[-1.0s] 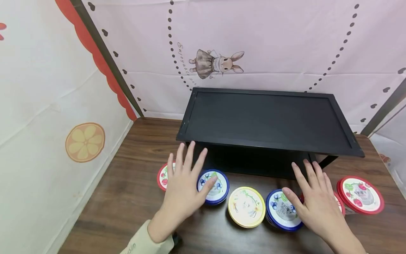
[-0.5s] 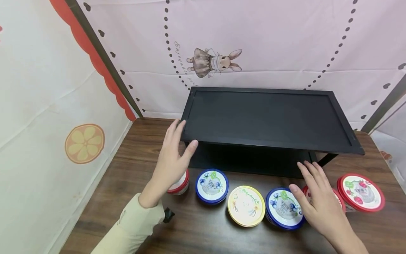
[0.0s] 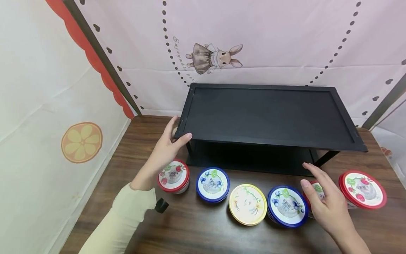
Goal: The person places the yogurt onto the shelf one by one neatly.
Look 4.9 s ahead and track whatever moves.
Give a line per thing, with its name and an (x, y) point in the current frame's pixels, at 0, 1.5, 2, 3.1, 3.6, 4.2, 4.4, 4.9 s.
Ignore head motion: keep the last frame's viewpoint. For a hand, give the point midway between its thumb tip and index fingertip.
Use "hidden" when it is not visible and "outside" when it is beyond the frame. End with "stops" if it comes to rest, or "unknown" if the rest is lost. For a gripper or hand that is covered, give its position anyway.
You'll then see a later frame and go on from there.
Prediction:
red-lidded strawberry yogurt tub: (362, 190) (362, 190) (362, 190) (362, 188) (368, 185) (372, 180) (372, 178) (367, 174)
right hand: (293, 171) (378, 192) (363, 196) (352, 192) (359, 189) (363, 185) (365, 184) (362, 180)

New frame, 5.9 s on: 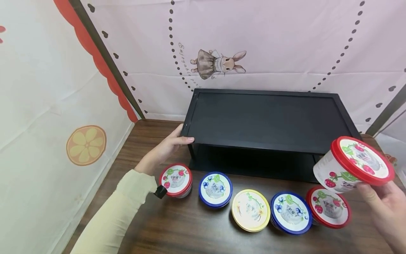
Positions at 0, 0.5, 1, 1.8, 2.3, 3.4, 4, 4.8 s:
red-lidded strawberry yogurt tub: (354, 165) (332, 158) (322, 155) (295, 144) (280, 134) (248, 123) (233, 118) (225, 116)
right hand: (347, 168) (324, 162) (315, 160) (291, 150) (275, 138) (244, 128) (231, 122) (223, 119)

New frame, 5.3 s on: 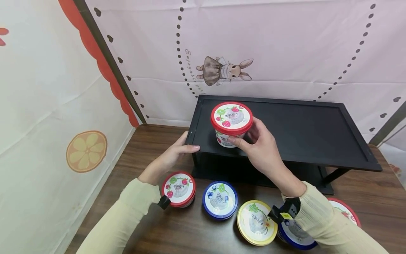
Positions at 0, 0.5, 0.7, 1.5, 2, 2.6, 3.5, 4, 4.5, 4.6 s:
right hand: (229, 128) (225, 129) (224, 129) (236, 134) (245, 140) (261, 149) (283, 165) (298, 177) (306, 179) (307, 180)

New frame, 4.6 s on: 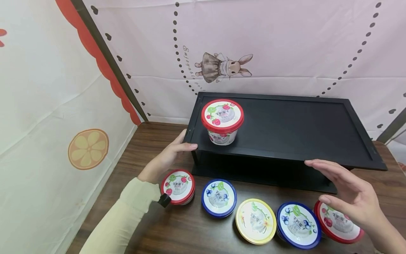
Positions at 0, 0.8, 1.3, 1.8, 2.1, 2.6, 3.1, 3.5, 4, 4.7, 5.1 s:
right hand: (306, 179) (312, 187) (318, 191) (325, 194) (327, 196) (332, 198) (332, 202) (330, 205) (328, 212) stops

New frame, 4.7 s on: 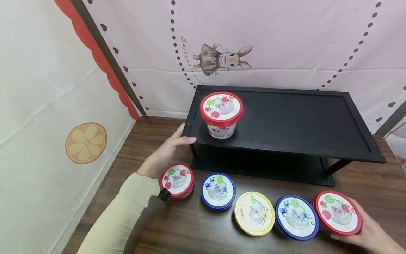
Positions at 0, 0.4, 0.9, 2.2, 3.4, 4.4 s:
red-lidded strawberry yogurt tub: (337, 212) (336, 208) (334, 199) (325, 180) (323, 178) (327, 180)
right hand: (324, 209) (325, 206) (325, 197) (316, 181) (316, 179) (319, 182)

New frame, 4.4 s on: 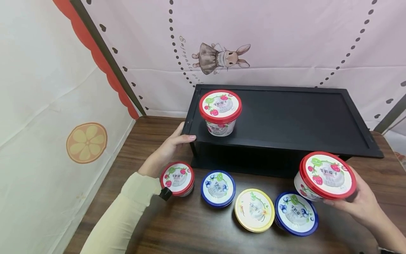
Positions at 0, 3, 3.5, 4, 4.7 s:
red-lidded strawberry yogurt tub: (325, 176) hidden hidden (317, 141) (311, 133)

